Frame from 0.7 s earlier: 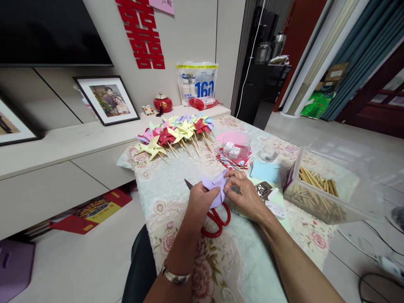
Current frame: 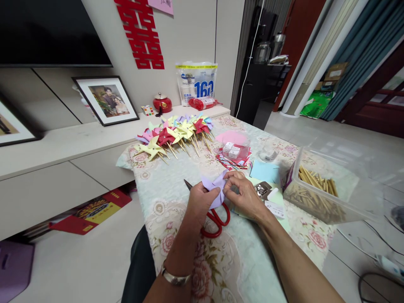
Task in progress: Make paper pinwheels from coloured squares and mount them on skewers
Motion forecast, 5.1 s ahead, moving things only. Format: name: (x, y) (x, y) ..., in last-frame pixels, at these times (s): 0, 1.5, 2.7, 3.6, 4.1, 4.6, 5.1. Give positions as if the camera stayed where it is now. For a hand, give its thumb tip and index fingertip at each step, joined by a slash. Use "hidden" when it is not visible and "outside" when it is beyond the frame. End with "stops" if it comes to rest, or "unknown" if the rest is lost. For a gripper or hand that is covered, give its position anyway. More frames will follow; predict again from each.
purple paper pinwheel: (216, 188) (217, 188) (215, 198) (227, 179) (228, 176) (221, 179) (220, 181)
left hand: (222, 188)/(219, 185) (223, 189)/(220, 186) (212, 208)/(214, 207) (220, 165)/(221, 166) (233, 176)/(229, 173) (224, 177)/(223, 173) (222, 178)/(220, 175)
right hand: (227, 191)/(226, 194) (228, 191)/(226, 194) (224, 204)/(208, 168) (230, 181)/(231, 151) (231, 177)/(233, 152) (226, 179)/(223, 169) (226, 179)/(224, 169)

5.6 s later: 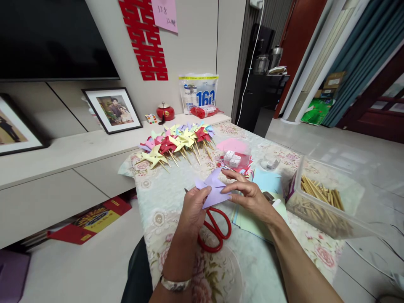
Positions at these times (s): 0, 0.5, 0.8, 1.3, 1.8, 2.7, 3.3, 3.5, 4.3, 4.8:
purple paper pinwheel: (213, 189) (217, 190) (217, 192) (218, 192) (218, 193) (218, 192) (222, 191) stops
left hand: (215, 187)/(214, 185) (220, 189)/(219, 185) (223, 191)/(221, 185) (225, 192)/(223, 188) stops
right hand: (227, 197)/(222, 194) (224, 196)/(224, 198) (225, 196)/(226, 199) (228, 195)/(228, 199) (228, 195)/(229, 199) (229, 196)/(228, 199) (278, 177)/(273, 172) (312, 176)/(306, 176) (265, 201)/(264, 203) (262, 201)/(260, 201)

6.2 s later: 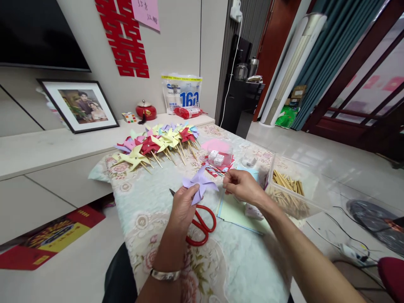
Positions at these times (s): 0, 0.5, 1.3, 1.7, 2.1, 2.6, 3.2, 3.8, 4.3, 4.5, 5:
purple paper pinwheel: (200, 183) (192, 179) (194, 179) (199, 180) (200, 181) (196, 180) (204, 185) stops
left hand: (203, 184)/(199, 185) (193, 182)/(189, 184) (196, 181)/(192, 184) (201, 182)/(199, 185) (201, 183)/(199, 184) (198, 181)/(195, 182) (210, 184)/(206, 178) (213, 186)/(208, 180) stops
right hand: (228, 187)/(226, 186) (211, 185)/(211, 184) (207, 189)/(207, 190) (206, 184)/(206, 192) (205, 186)/(205, 189) (214, 183)/(217, 186) (211, 188)/(211, 192) stops

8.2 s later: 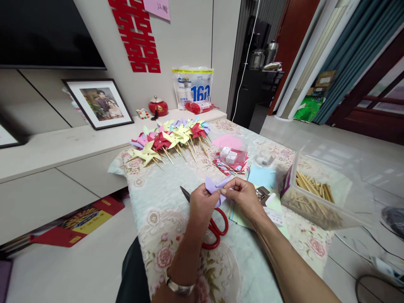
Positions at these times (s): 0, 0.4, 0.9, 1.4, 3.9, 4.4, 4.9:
purple paper pinwheel: (217, 188) (217, 188) (218, 189) (217, 188) hidden (226, 181) (245, 176)
wooden skewer: hidden hidden hidden hidden hidden (242, 147) (216, 190)
left hand: (222, 190)/(219, 185) (223, 190)/(220, 185) (225, 191)/(221, 184) (223, 188)/(220, 183) (326, 178)/(324, 185) (252, 147)/(241, 137) (220, 175)/(217, 171)
right hand: (219, 191)/(225, 190) (219, 191)/(226, 190) (219, 191)/(226, 182) (221, 187)/(230, 166) unknown

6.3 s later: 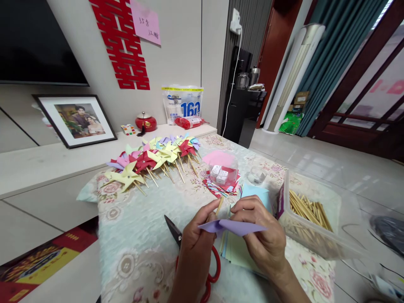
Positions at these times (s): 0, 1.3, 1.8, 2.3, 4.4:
purple paper pinwheel: (230, 227) (242, 232) (269, 209) (268, 207) hidden
wooden skewer: (217, 214) (197, 211) (219, 215) (213, 213) hidden
left hand: (220, 220)/(218, 203) (185, 208)/(173, 200) (214, 216)/(223, 216) (214, 216)/(221, 205) (306, 210)/(312, 217)
right hand: (240, 219)/(230, 226) (239, 230)/(239, 229) (261, 212)/(259, 212) (260, 213)/(260, 209) unknown

